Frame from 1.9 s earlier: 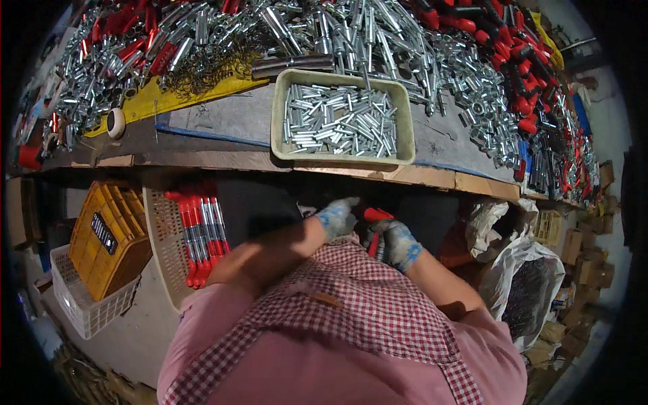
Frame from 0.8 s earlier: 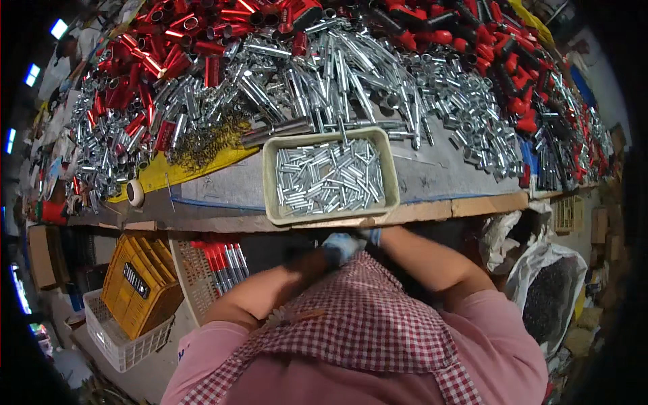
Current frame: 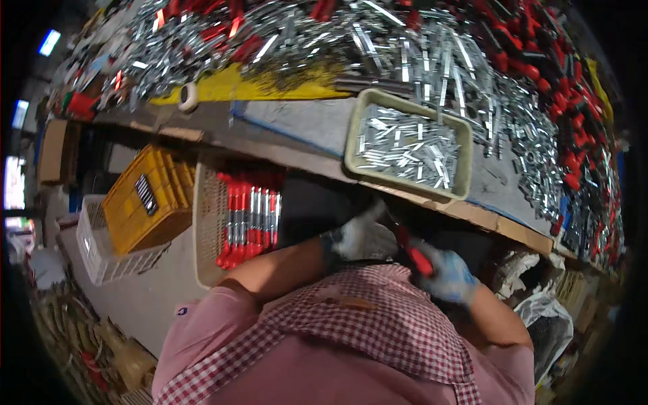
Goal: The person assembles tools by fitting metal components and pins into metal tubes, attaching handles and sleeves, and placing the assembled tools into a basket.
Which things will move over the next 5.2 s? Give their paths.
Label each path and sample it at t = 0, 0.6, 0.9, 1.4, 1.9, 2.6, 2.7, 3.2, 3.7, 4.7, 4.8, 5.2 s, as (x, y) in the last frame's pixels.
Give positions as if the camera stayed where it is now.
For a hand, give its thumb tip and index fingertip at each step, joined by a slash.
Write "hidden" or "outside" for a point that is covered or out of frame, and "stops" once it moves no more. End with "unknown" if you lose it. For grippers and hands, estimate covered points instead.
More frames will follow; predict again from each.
assembled tool with red grip and steel barrel: (407, 243) (296, 222) (250, 235) (235, 230) (236, 224) hidden hidden hidden hidden hidden hidden hidden
shiny stepped metal rod: hidden hidden hidden hidden hidden hidden hidden hidden (551, 174) (446, 208) (450, 213) (487, 161)
left hand: (379, 209)/(396, 240) (223, 190)/(246, 188) (256, 229)/(267, 238) (247, 240)/(238, 231) (241, 265)/(235, 259) (305, 173)/(307, 157) (313, 144)/(311, 120) (345, 130)/(350, 108) (244, 32)/(234, 22) (454, 233)/(467, 186) (449, 235)/(468, 194) (333, 70)/(316, 64)
right hand: (421, 274)/(412, 246) (341, 229)/(323, 231) (294, 267)/(286, 256) (347, 245)/(345, 239) (347, 253)/(346, 236) (393, 61)/(400, 45) (406, 71)/(411, 54) (474, 91)/(483, 89) (580, 190)/(575, 149) (412, 235)/(431, 174) (430, 238)/(441, 172) (489, 168)/(481, 155)

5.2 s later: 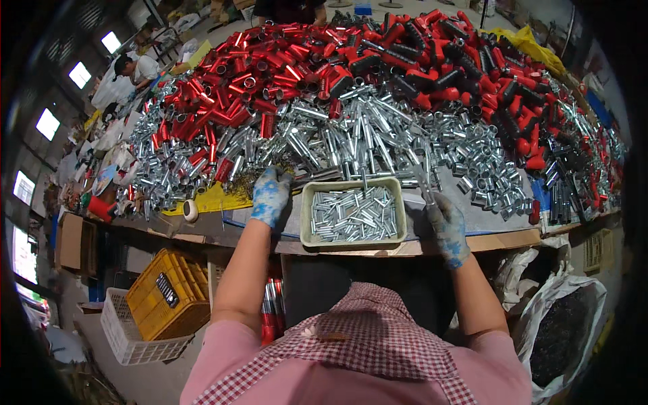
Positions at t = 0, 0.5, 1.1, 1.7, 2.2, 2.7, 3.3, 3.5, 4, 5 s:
shiny stepped metal rod: (428, 197) (392, 227) (375, 217) (383, 248) (386, 254) (389, 250) (392, 257) (389, 262) hidden hidden
dark steel tube: (317, 176) (317, 176) (317, 176) (317, 176) (317, 176) (315, 176) (294, 193) (307, 206) (358, 285) (375, 270)
small dark coil spring: hidden hidden (297, 178) (343, 237) hidden hidden hidden hidden hidden hidden
left hand: (289, 171)/(277, 169) (277, 180)/(263, 164) (303, 173)/(274, 165) (336, 248)/(341, 221) (364, 266)/(376, 239) (305, 187)/(303, 165) (287, 185)/(296, 171) (307, 203)/(291, 176) (343, 264)/(340, 273) (356, 252)/(358, 246)
right hand: (430, 203)/(424, 195) (407, 241)/(401, 216) (391, 235)/(387, 222) (406, 264)/(401, 245) (387, 271)/(389, 237) (392, 270)/(392, 246) (396, 276)/(399, 257) (394, 280)/(398, 259) (372, 301)/(381, 256) (382, 288)/(388, 268)

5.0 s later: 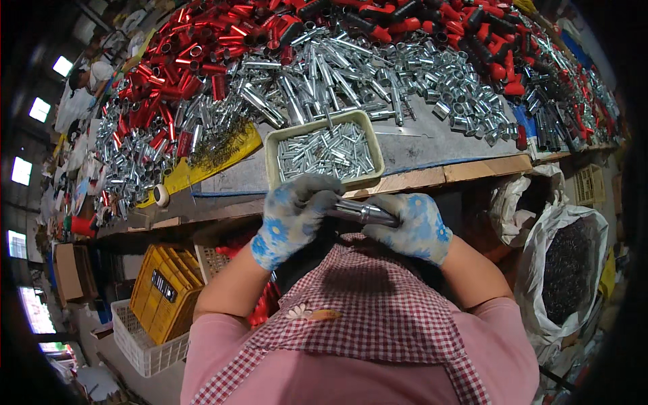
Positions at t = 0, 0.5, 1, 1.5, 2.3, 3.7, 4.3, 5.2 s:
dark steel tube: (356, 212) (359, 230) (354, 231) (347, 246) (335, 197) (287, 235) hidden hidden
red metal sleeve: (184, 144) (184, 144) (184, 144) (184, 144) (182, 144) (288, 187) (316, 207) (320, 187)
left hand: (331, 194)/(333, 189) (345, 196)/(342, 203) (344, 232)/(335, 225) (345, 258)/(335, 239) (187, 143)/(173, 133) (275, 199)/(304, 197) (327, 222)/(313, 203) (336, 197)/(323, 189)
right hand: (368, 231)/(371, 208) (363, 246)/(367, 215) (360, 248)/(365, 219) (365, 255)/(357, 222) (370, 227)/(360, 197) (270, 82)/(277, 63) (329, 187)/(313, 171) (472, 38)/(476, 48)

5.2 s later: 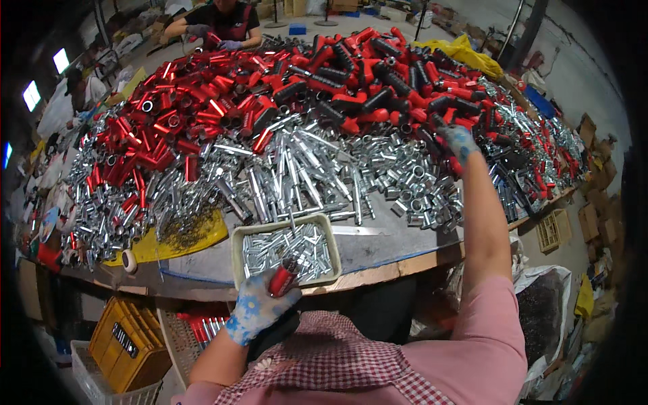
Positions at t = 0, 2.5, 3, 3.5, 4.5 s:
red metal sleeve: (281, 280) (295, 333) (292, 332) (255, 322) hidden
red and black pistol grip handle: hidden (340, 317) (342, 311) (314, 336) (232, 348)
left hand: (297, 292)/(285, 284) (283, 338)/(280, 326) (284, 339)/(281, 326) (245, 298)/(243, 282) (242, 301)/(262, 303)
right hand: (433, 125)/(435, 133) (339, 325)/(322, 303) (341, 303)/(327, 265) (296, 320)/(278, 316) (259, 182)/(259, 172)

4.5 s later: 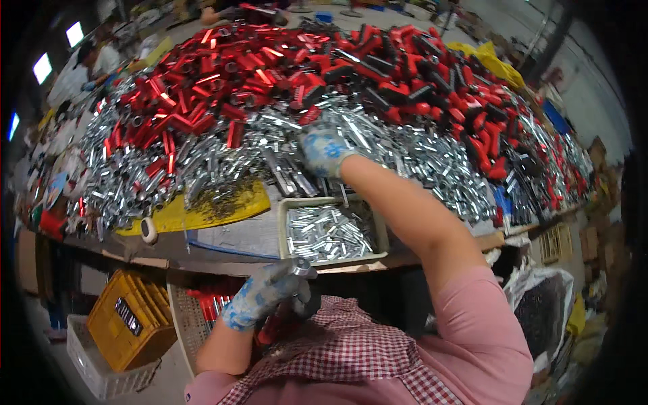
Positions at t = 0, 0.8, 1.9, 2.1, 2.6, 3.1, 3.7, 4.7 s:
dark steel tube: hidden hidden (343, 295) (343, 299) (342, 309) (341, 309) (351, 316) hidden
red and black pistol grip handle: (275, 326) hidden hidden hidden hidden hidden hidden (378, 300)
short silver metal collar: hidden hidden (400, 259) (360, 304) (367, 294) (366, 295) (376, 309) hidden
left hand: (297, 274)/(310, 279) (353, 304)/(353, 290) (361, 306)/(354, 281) (367, 315)/(363, 291) (360, 321)/(355, 296) (359, 323)/(357, 296) (369, 329)/(367, 306) (360, 288)/(370, 291)
right hand: (307, 156)/(307, 147) (357, 299)/(345, 280) (402, 274)/(390, 251) (375, 318)/(354, 301) (389, 313)/(373, 265) (387, 308)/(375, 273) (388, 307)/(377, 267) (375, 304)/(371, 299)

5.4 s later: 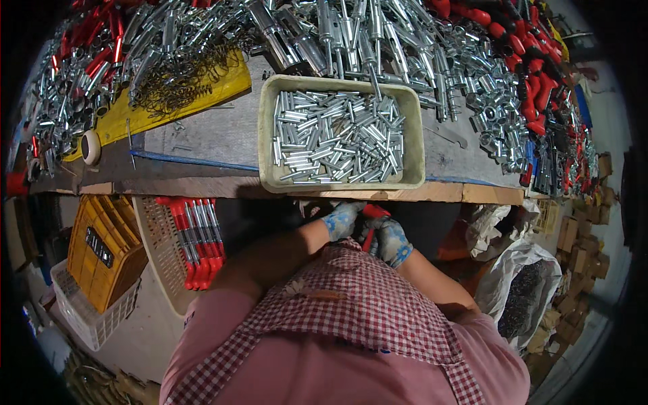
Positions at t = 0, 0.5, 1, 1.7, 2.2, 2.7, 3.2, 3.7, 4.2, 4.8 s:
dark steel tube: hidden hidden hidden hidden (339, 206) (215, 243) (183, 246) (190, 240) (190, 241) hidden
red metal sleeve: hidden hidden hidden hidden (373, 231) (254, 249) hidden hidden hidden hidden
red and black pistol grip handle: (373, 218) hidden hidden hidden (402, 251) (312, 274) (203, 279) hidden hidden hidden
short silver metal collar: hidden hidden hidden hidden (320, 192) (185, 239) hidden hidden hidden hidden
left hand: (365, 205)/(375, 207) (346, 197)/(356, 201) (346, 219)/(346, 221) (350, 203)/(341, 201) (293, 174)/(319, 173) (159, 220)/(175, 215) (212, 265)/(209, 257) (215, 250)/(212, 245) (216, 242)/(210, 235) (196, 150)/(194, 131)
right hand: (369, 223)/(364, 212) (342, 203)/(340, 191) unknown

